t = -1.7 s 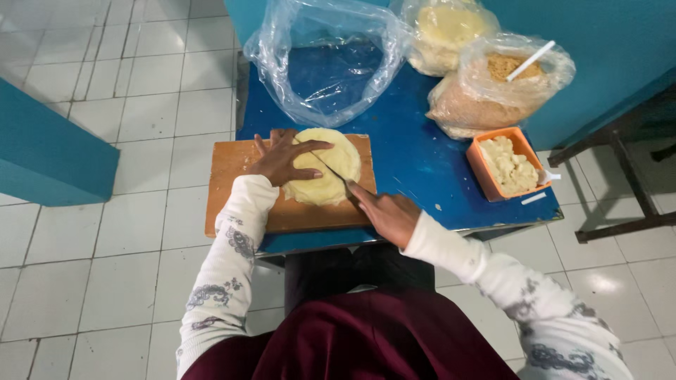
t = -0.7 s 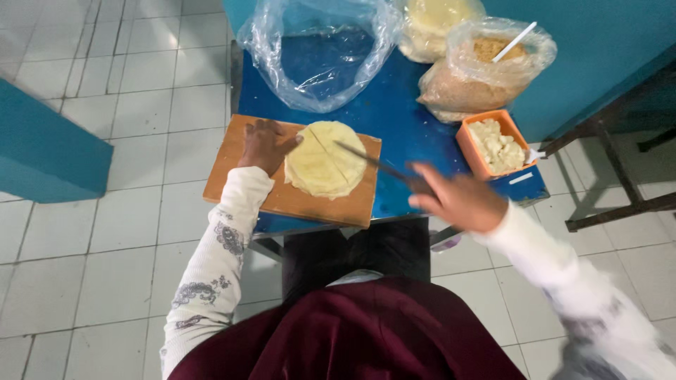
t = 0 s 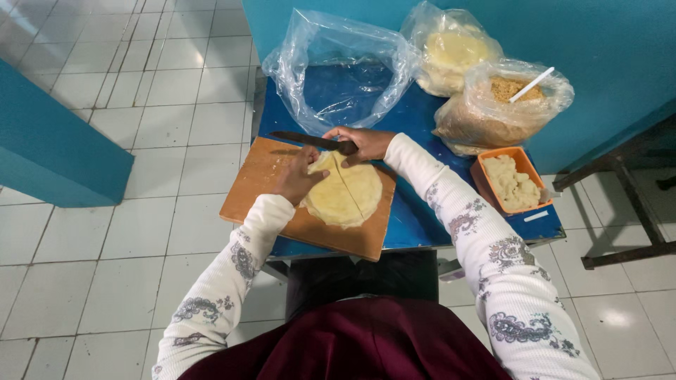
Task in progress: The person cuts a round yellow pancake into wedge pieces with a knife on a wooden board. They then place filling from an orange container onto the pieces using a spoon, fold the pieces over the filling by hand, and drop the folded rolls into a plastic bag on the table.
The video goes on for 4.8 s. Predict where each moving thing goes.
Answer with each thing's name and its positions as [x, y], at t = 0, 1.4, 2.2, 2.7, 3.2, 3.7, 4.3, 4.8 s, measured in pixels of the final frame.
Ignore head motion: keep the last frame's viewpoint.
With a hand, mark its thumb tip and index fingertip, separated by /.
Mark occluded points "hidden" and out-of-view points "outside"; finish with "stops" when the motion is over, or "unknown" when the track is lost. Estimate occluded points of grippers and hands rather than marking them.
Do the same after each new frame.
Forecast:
kitchen knife with dark handle: [322, 142] [367, 158] [394, 159] [394, 159] [379, 228] [373, 223] [369, 221] [363, 211]
stack of thin yellow pancakes: [343, 189] [347, 210] [351, 219] [353, 207] stops
left hand: [333, 170]/[322, 155] [213, 191]/[205, 177] [332, 197]/[322, 195] [324, 209]/[321, 200] [318, 190]/[322, 176] [347, 228]/[363, 193] [346, 226]/[361, 191] [347, 223]/[363, 185]
right hand: [335, 171]/[315, 143] [362, 188]/[365, 175] [383, 187]/[379, 183] [383, 188]/[393, 171] [386, 251]/[395, 241] [380, 247]/[392, 238] [381, 241]/[388, 231] [375, 230]/[375, 220]

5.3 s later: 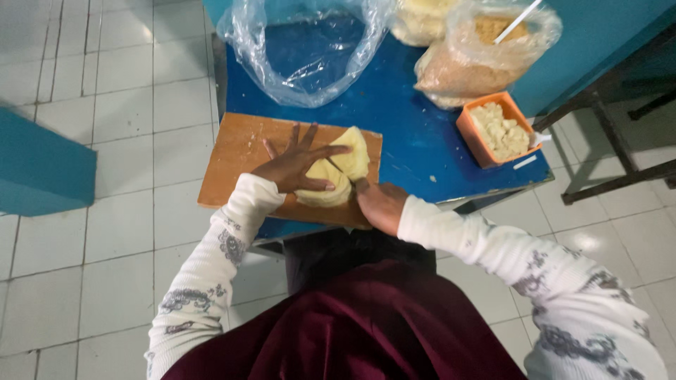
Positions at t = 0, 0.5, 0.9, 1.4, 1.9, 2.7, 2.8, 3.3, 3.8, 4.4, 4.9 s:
kitchen knife with dark handle: [352, 183] [357, 191] [376, 206] [403, 135] [356, 125] [262, 126] [256, 123] [250, 112] [254, 98] stops
wooden cutting board: [292, 170] [292, 170] [292, 170] [292, 170] [292, 170] [292, 170] [292, 170] [286, 172] [265, 144] [263, 142] [258, 141]
stack of thin yellow pancakes: [337, 169] [337, 169] [337, 169] [337, 169] [346, 155] [354, 136] [354, 136] [329, 147] [304, 158] [308, 165] [375, 130]
stack of yellow pancake wedges: hidden hidden hidden hidden [329, 184] [262, 173] [262, 172] [247, 160] [247, 160] [225, 119] [226, 125]
left hand: [335, 193]/[345, 148] [332, 189]/[340, 146] [330, 189]/[338, 145] [328, 170]/[311, 149] [336, 186]/[315, 167] [263, 164]/[253, 155] [254, 161]/[235, 147] [202, 145]/[192, 139] [197, 85]/[181, 78] [231, 95]/[209, 95] [229, 107]/[213, 109]
right hand: [364, 195]/[366, 190] [372, 206]/[372, 197] [390, 224]/[394, 213] [401, 168]/[407, 153] [350, 153]/[361, 138] [263, 138]/[249, 100] [260, 138]/[246, 103] [264, 147]/[241, 111] [300, 158]/[285, 128] [314, 172]/[306, 146] [384, 127]/[376, 110]

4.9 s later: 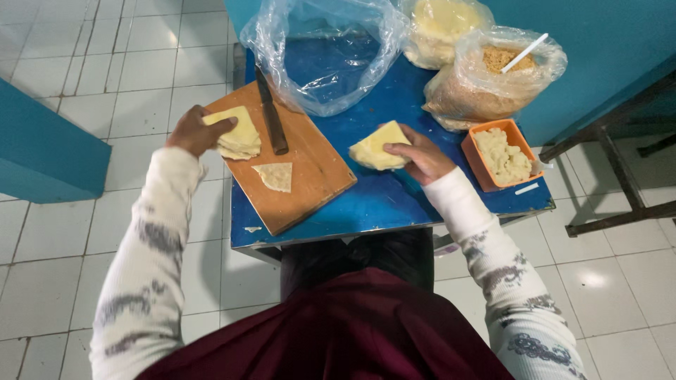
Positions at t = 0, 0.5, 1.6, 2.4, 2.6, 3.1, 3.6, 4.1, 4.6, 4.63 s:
stack of thin yellow pancakes: [380, 148] [367, 172] [363, 166] [358, 166] [361, 171] [362, 171] [365, 173] [364, 178] [337, 175] [336, 175]
stack of yellow pancake wedges: [236, 133] [280, 171] [250, 181] stops
small pile of thin pancake wedges: hidden hidden hidden hidden hidden hidden hidden [382, 163] [373, 141] [373, 142]
left hand: [240, 116]/[225, 116] [276, 166]/[256, 162] [349, 176]/[354, 161] [353, 170]/[359, 164] [361, 169]/[360, 162] [359, 163]/[361, 159] [362, 167]/[363, 162] [359, 170]/[358, 163] [322, 174]/[325, 166] [322, 174]/[325, 167]
right hand: [389, 146]/[382, 129] [370, 172]/[380, 159] [365, 163]/[376, 143] [369, 163]/[372, 160] [378, 158]/[377, 161] [377, 162]/[375, 165] [377, 163]/[376, 165] [396, 157]/[393, 159] [376, 145]/[376, 142] [376, 145]/[374, 142]

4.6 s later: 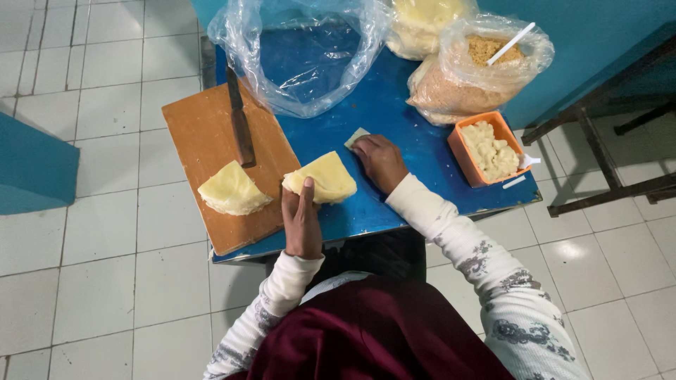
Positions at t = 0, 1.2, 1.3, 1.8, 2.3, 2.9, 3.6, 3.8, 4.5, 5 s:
stack of thin yellow pancakes: [322, 178] [348, 192] [339, 192] [332, 184] [335, 184] [340, 188] [341, 189] [343, 192] [326, 181] [329, 180]
left hand: [307, 180]/[310, 170] [332, 190]/[338, 176] [324, 191]/[328, 176] [306, 190]/[314, 174] [319, 192]/[319, 172] [334, 184]/[334, 170] [345, 189]/[334, 179] [341, 192]/[333, 175] [308, 187]/[310, 170] [308, 186]/[312, 170]
right hand: [361, 144]/[360, 140] [380, 132]/[382, 129] [366, 146]/[368, 142] [362, 158]/[361, 151] [341, 184]/[342, 176] [352, 179]/[353, 175] [358, 183]/[357, 183] [378, 160]/[374, 163] [368, 166]/[367, 160] [374, 142]/[370, 136]

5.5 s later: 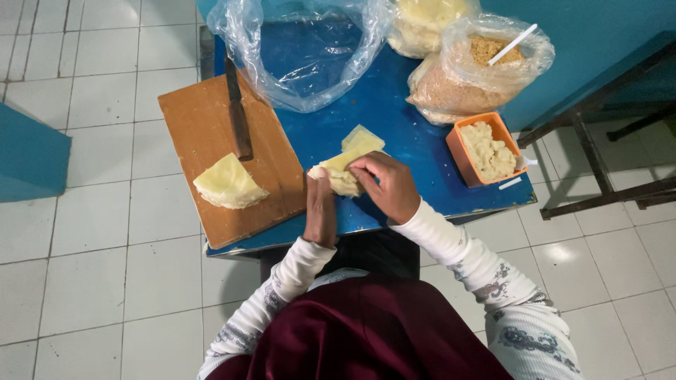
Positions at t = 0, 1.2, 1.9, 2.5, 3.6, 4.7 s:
stack of thin yellow pancakes: [340, 174] [325, 180] [335, 177] [339, 186] [329, 176] [309, 177]
small pile of thin pancake wedges: [362, 141] [367, 147] [365, 144] [365, 144] [369, 146] [373, 155]
left hand: [319, 171]/[333, 166] [311, 182]/[313, 169] [322, 185]/[326, 173] [341, 181]/[336, 171] [307, 178]/[314, 165] [312, 176]/[282, 162]
right hand: [351, 169]/[351, 164] [375, 172]/[368, 163] [346, 193]/[348, 175] [366, 166]/[361, 167] [371, 176]/[371, 162] [396, 147]/[396, 142]

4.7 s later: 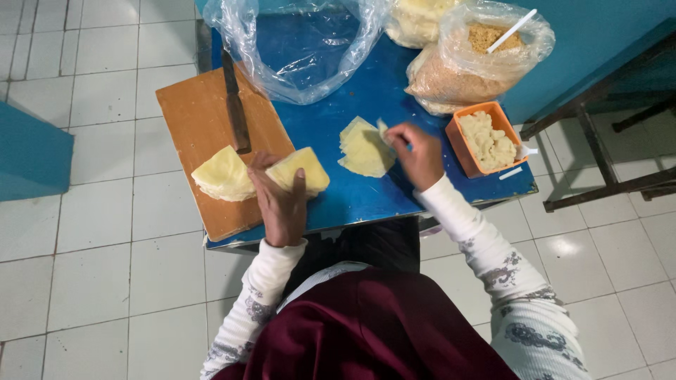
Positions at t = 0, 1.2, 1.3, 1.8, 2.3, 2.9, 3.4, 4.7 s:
left hand: [301, 171]/[268, 156] [349, 197]/[348, 172] [361, 199]/[362, 175] [374, 193]/[365, 160] [374, 190]/[360, 158] [370, 189]/[358, 155] [376, 185]/[358, 153] [379, 178]/[360, 152]
right hand: [391, 139]/[390, 134] [468, 165]/[475, 153] [469, 165]/[477, 155] [466, 166]/[484, 159] [391, 159]/[373, 143] [396, 162]/[367, 146] [404, 136]/[375, 119] [387, 135]/[360, 126]

